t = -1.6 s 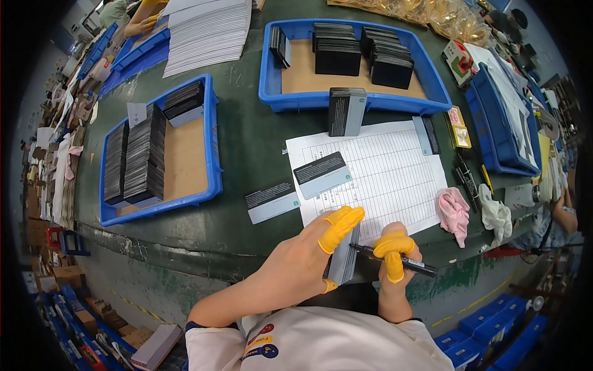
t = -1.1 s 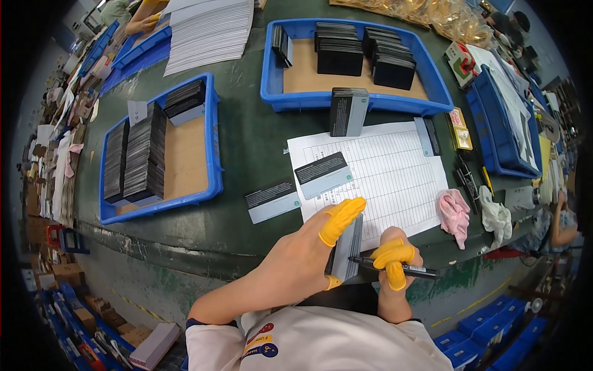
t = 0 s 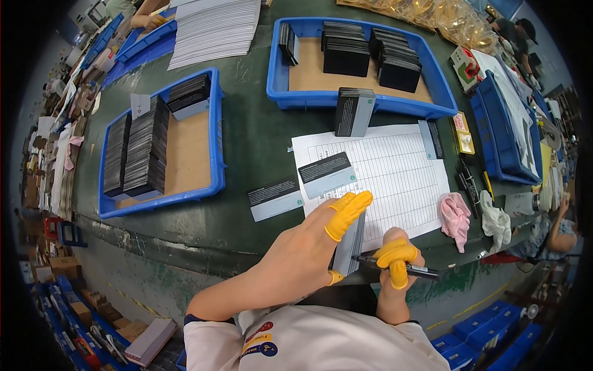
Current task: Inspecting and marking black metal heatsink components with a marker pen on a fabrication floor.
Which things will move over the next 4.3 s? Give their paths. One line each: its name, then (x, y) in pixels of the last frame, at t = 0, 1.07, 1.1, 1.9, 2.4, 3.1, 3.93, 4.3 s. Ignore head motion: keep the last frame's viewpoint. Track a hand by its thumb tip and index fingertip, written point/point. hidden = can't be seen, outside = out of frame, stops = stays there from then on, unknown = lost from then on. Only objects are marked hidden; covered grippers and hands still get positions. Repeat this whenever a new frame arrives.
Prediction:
black marker pen: (397, 266) (399, 252) (397, 252) (362, 255) (363, 252) (369, 251) (390, 264) (387, 263)
small stack of black and grey heatsinks: (348, 244) (338, 259) (339, 260) (327, 262) (326, 260) (331, 260) (335, 267) (335, 267)
left hand: (335, 266)/(357, 197) (343, 296)/(332, 206) (342, 296)/(328, 206) (333, 298)/(307, 210) (330, 298)/(308, 209) (332, 297)/(312, 211) (334, 294)/(326, 221) (335, 293)/(328, 220)
right hand: (389, 266)/(383, 256) (383, 296)/(391, 245) (373, 302)/(388, 241) (326, 298)/(346, 248) (325, 297)/(350, 244) (335, 297)/(351, 231) (391, 261)/(380, 252) (378, 257)/(374, 250)

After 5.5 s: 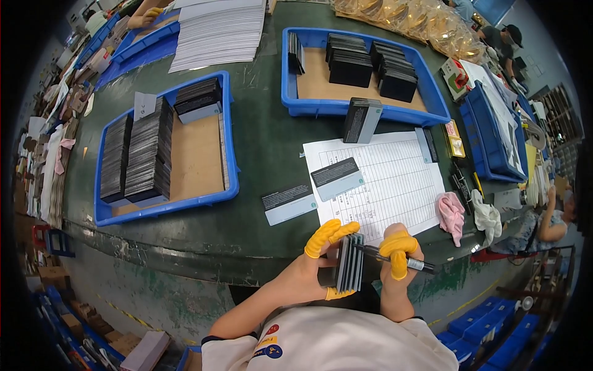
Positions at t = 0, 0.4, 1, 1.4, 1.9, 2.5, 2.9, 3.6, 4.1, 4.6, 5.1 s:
black marker pen: (397, 259) (396, 261) (399, 266) (390, 247) (370, 249) (370, 250) (365, 250) (405, 254) (403, 263) (402, 262) (402, 254)
left hand: (351, 289)/(340, 219) (349, 292)/(339, 218) (350, 288)/(339, 219) (350, 290)/(335, 217) (347, 295)/(326, 214) (345, 295)/(323, 213) (346, 297)/(328, 216) (347, 293)/(332, 214) (345, 295)/(339, 220) (345, 296)/(341, 221) (344, 298)/(346, 229)
right hand: (392, 255)/(384, 250) (391, 256)/(383, 252) (394, 271)/(383, 261) (369, 301)/(379, 238) (342, 292)/(357, 242) (343, 296)/(358, 236) (338, 296)/(352, 236) (407, 268)/(390, 249) (401, 259)/(386, 255) (396, 257)/(384, 254) (403, 253)/(387, 245)

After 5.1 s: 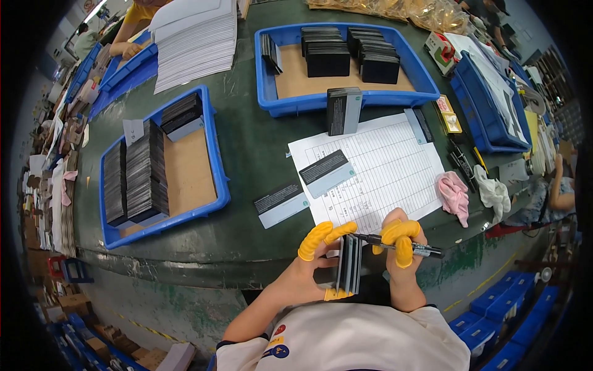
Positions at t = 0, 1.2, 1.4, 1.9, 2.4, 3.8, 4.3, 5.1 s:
black marker pen: (400, 244) (400, 260) (407, 274) (415, 258) (414, 216) (375, 248) (388, 237) (358, 270)
small stack of black and grey heatsinks: (348, 264) (350, 253) (345, 245) (340, 252) (342, 242) (350, 243) (338, 245) (312, 255)
left hand: (348, 293)/(341, 224) (349, 275)/(351, 209) (356, 275)/(337, 201) (356, 287)/(308, 205) (356, 281)/(315, 201) (347, 270)/(343, 217) (340, 267)/(335, 221) (307, 260)/(320, 248)
right hand: (400, 243)/(385, 236) (377, 267)/(390, 256) (391, 281)/(389, 265) (386, 291)/(413, 242) (436, 232)/(411, 197) (343, 283)/(361, 235) (366, 264)/(378, 217) (334, 264)/(334, 242)

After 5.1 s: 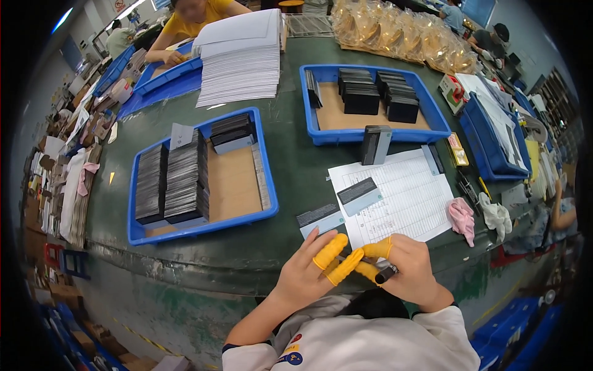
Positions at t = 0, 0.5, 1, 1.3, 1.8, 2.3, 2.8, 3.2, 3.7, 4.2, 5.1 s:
black marker pen: (386, 274) (399, 239) (397, 243) (385, 243) (262, 143) (257, 144) (257, 137) (374, 126) (395, 159) (394, 158) (387, 156)
small stack of black and grey heatsinks: (346, 262) (364, 270) (368, 276) (351, 283) (233, 154) (231, 145) stops
left hand: (339, 268)/(354, 255) (355, 300)/(363, 242) (362, 296)/(370, 254) (348, 310)/(353, 271) (265, 263)/(241, 253) (255, 268)/(242, 260) (256, 266)/(244, 258) (249, 269)/(245, 262) (243, 265)/(237, 257) (238, 261)/(233, 253) (238, 259)/(233, 250)
right hand: (365, 270)/(368, 249) (378, 251)/(370, 243) (376, 251)/(366, 243) (362, 263)/(356, 251) (268, 144)/(247, 138) (253, 140)/(246, 134) (262, 132)/(247, 123) (370, 124)/(357, 105) (397, 157)/(386, 132) (396, 154)/(391, 140) (389, 152)/(385, 137)

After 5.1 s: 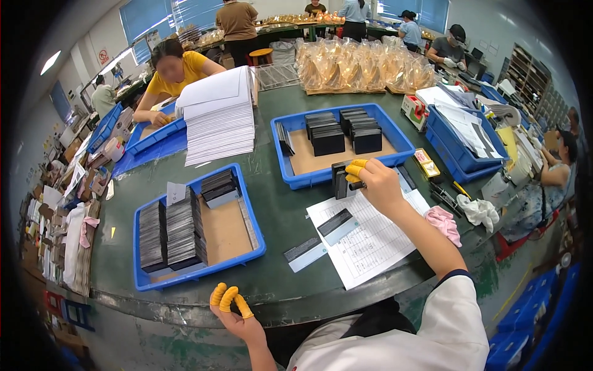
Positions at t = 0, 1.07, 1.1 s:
black marker pen: (358, 185) (404, 267) (404, 264)
small stack of black and grey heatsinks: (351, 179) (347, 273) (347, 274)
left hand: (239, 297)/(233, 289) (368, 284)/(343, 239) (366, 285)/(346, 241)
right hand: (359, 182)/(353, 169) (381, 282)/(382, 259) (383, 280)/(383, 254)

